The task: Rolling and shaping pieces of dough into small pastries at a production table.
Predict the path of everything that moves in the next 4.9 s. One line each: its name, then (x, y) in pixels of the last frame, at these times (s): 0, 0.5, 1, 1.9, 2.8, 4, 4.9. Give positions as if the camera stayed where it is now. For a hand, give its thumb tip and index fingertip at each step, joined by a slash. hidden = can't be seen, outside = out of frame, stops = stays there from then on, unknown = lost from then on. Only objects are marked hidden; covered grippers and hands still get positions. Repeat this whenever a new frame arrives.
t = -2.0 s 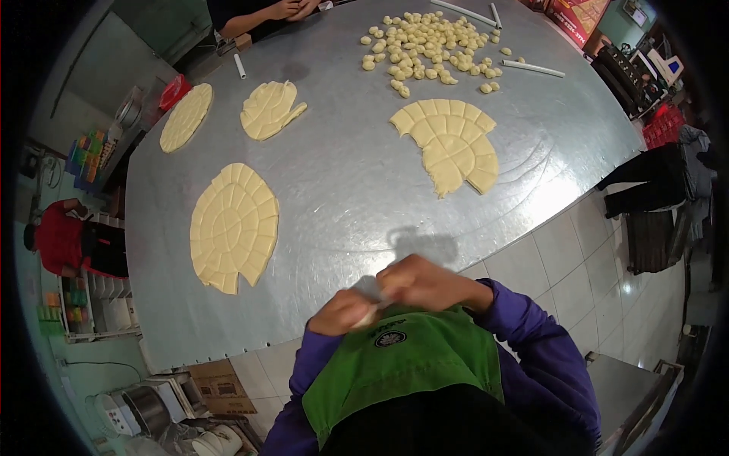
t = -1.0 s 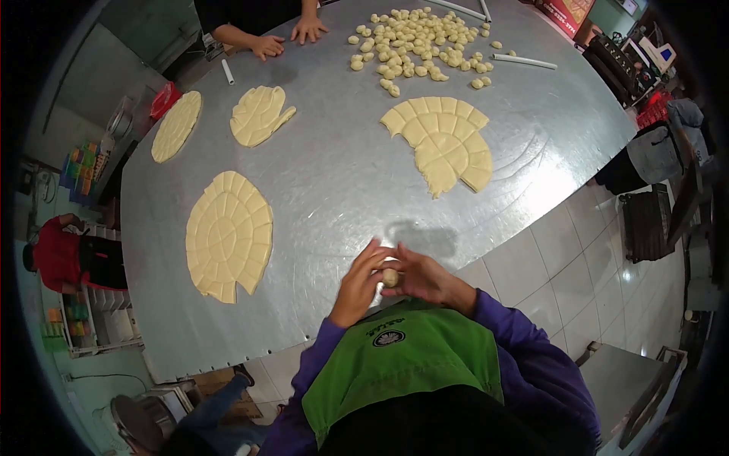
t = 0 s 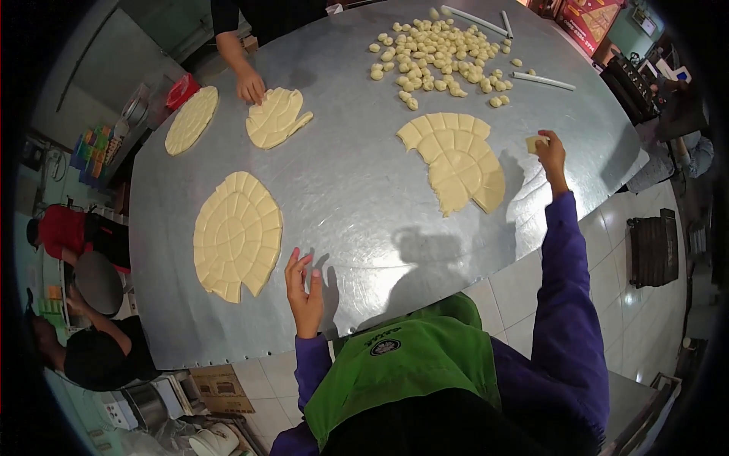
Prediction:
dough piece: (536, 144) (397, 282) hidden hidden (489, 103) stops
dough piece: (482, 129) (482, 129) (482, 129) (482, 129) (490, 129) (395, 288) (428, 256)
left hand: (319, 272)/(310, 256) (400, 293)/(393, 263) (382, 294)/(382, 301) (354, 301)/(344, 277) (344, 283)/(340, 265) (398, 299)/(393, 260) (344, 315)/(350, 327)
right hand: (527, 141)/(529, 137) (397, 288)/(391, 268) (387, 303)/(387, 293) (375, 291)/(370, 269) (483, 117)/(488, 109) (396, 296)/(393, 279) (414, 280)/(402, 286)

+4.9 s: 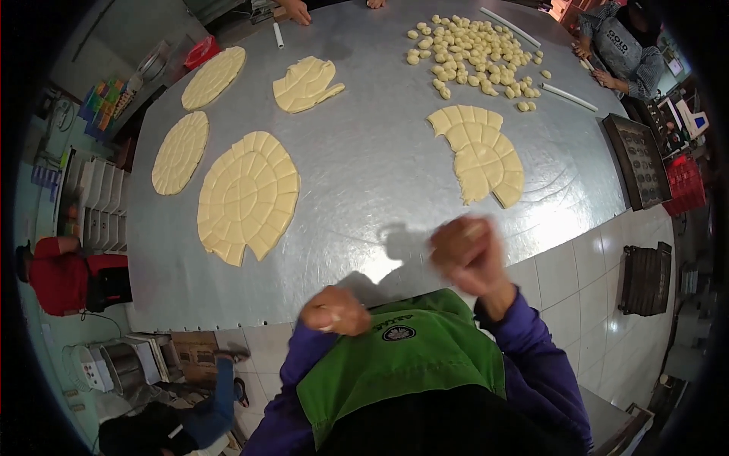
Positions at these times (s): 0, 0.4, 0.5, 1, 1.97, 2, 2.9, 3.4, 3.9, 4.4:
dough piece: (494, 120) (494, 120) (494, 120) (494, 120) (499, 122) (502, 122) (413, 270) hidden hidden hidden
left hand: (360, 287)/(364, 301) (366, 239)/(359, 216) (379, 251)/(370, 225) (422, 265)/(427, 234) (349, 280)/(349, 269) (351, 280)/(352, 268) (411, 285)/(414, 250) (405, 282)/(406, 282) (345, 297)/(349, 290) (361, 289)/(364, 268)
right hand: (443, 257)/(429, 263) (407, 228)/(405, 204) (389, 240)/(383, 215) (442, 213)/(418, 216) (495, 121)/(498, 119) (497, 123)/(499, 121) (411, 281)/(407, 265) (408, 291)/(400, 272) (454, 256)/(444, 253) (417, 268)/(412, 246)

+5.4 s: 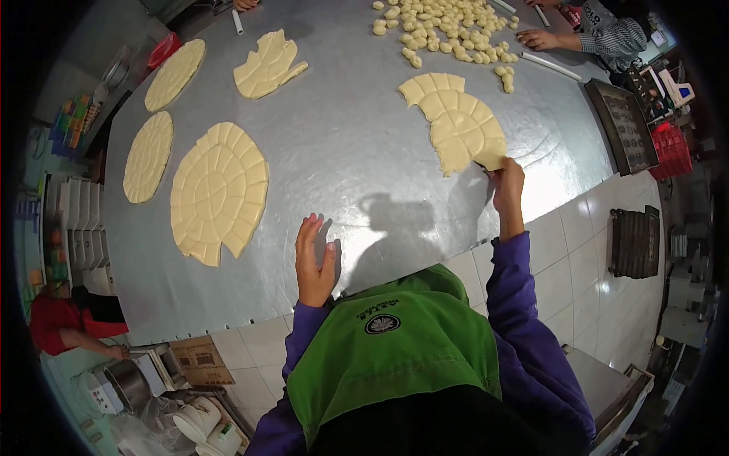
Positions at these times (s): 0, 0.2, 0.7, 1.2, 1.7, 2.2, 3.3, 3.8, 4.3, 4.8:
dough piece: (492, 161) (492, 162) (463, 244) (376, 254) (375, 261) hidden hidden hidden hidden hidden
dough piece: hidden hidden (496, 155) (496, 155) (496, 155) (496, 155) (497, 147) (505, 169) (451, 229) (373, 245)
left hand: (331, 244)/(321, 222) (339, 238)/(332, 215) (402, 246)/(397, 206) (385, 268)/(387, 248) (340, 270)/(352, 289) (329, 214)/(318, 192) (327, 260)/(322, 245) (339, 250)/(338, 236) (415, 257)/(400, 198) (380, 250)/(379, 239)
right hand: (501, 152)/(499, 159) (504, 158)/(511, 160) (470, 244)/(472, 235) (392, 265)/(373, 243) (409, 255)/(404, 261) (365, 211)/(361, 184) (494, 144)/(505, 151) (513, 174)/(518, 166) (464, 250)/(458, 214) (389, 258)/(373, 234)

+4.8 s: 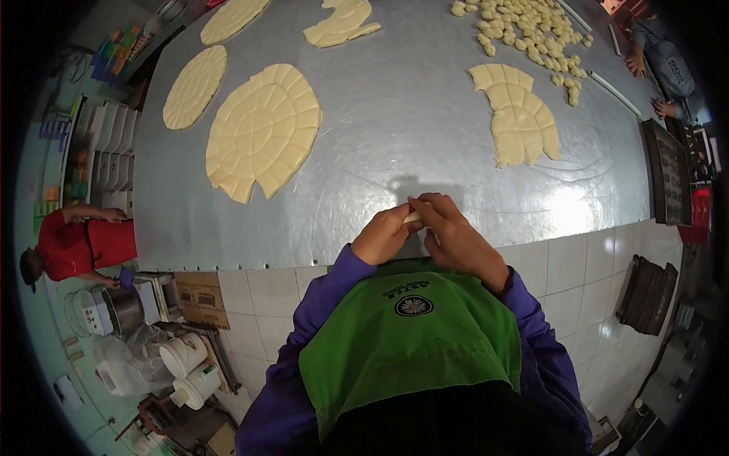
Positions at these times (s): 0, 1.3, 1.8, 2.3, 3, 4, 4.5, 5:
dough piece: (412, 217) hidden (443, 188) hidden hidden hidden hidden hidden
dough piece: hidden hidden (532, 147) (533, 151) (537, 169) (452, 205) (404, 215) (539, 187)
left hand: (418, 223)/(419, 213) (386, 209)/(381, 179) (434, 220)/(443, 189) (359, 217)/(359, 200) (363, 207)/(367, 196) (440, 227)/(442, 191) (413, 220)/(407, 217) (356, 237)/(360, 255)
right hand: (427, 233)/(417, 204) (404, 206)/(403, 178) (466, 171)/(445, 167) (535, 148)/(545, 164) (541, 167)/(547, 165) (470, 213)/(460, 186) (417, 231)/(418, 218) (494, 205)/(481, 220)

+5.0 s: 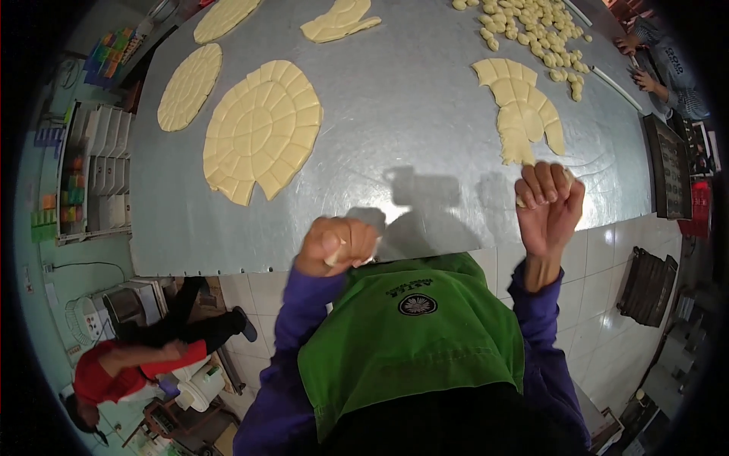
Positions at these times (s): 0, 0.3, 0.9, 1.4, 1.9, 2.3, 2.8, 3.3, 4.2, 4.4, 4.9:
dough piece: (547, 186) (505, 196) (428, 216) hidden hidden hidden hidden hidden hidden hidden hidden
dough piece: (516, 149) (516, 149) (516, 149) (512, 153) (520, 155) (495, 245) (433, 203) (416, 209) hidden hidden hidden
left hand: (365, 241)/(369, 259) (357, 193)/(352, 169) (424, 229)/(433, 197) (381, 210)/(380, 190) (375, 199)/(374, 179) (406, 210)/(406, 182) (420, 215)/(429, 193) (426, 210)/(428, 202) (360, 182)/(356, 157) (386, 220)/(383, 191) (365, 238)/(368, 218)
right hand: (502, 205)/(489, 219) (461, 200)/(461, 178) (452, 196)/(432, 192) (521, 147)/(534, 155) (520, 152)/(527, 150) (499, 253)/(499, 242) (446, 212)/(440, 186) (428, 219)/(421, 193) (459, 180)/(461, 156) (428, 231)/(425, 204) (465, 210)/(462, 195)

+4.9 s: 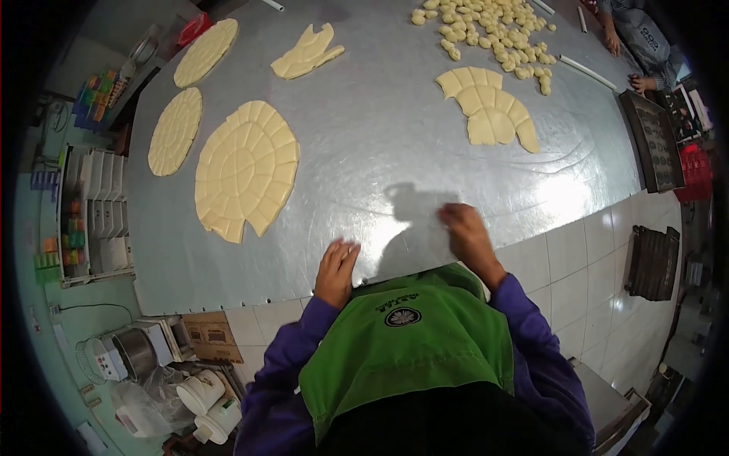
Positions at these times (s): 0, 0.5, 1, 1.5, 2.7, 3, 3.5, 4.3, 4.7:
dough piece: (529, 138) (529, 138) (526, 133) (542, 152) (418, 237) (498, 194) (467, 203) (426, 214) hidden
left hand: (354, 262)/(353, 243) (412, 224)/(412, 198) (341, 234)/(335, 217) (358, 220)/(356, 201) (421, 238)/(423, 241) (347, 255)/(357, 269) (348, 231)/(336, 206) (418, 233)/(416, 196) (368, 229)/(357, 203)
right hand: (447, 223)/(441, 209) (501, 141)/(473, 136) (522, 134)/(536, 135) (552, 157)/(555, 153) (421, 248)/(420, 233) (499, 192)/(488, 216) (392, 232)/(388, 201) (439, 185)/(418, 186) (475, 124)/(490, 110)

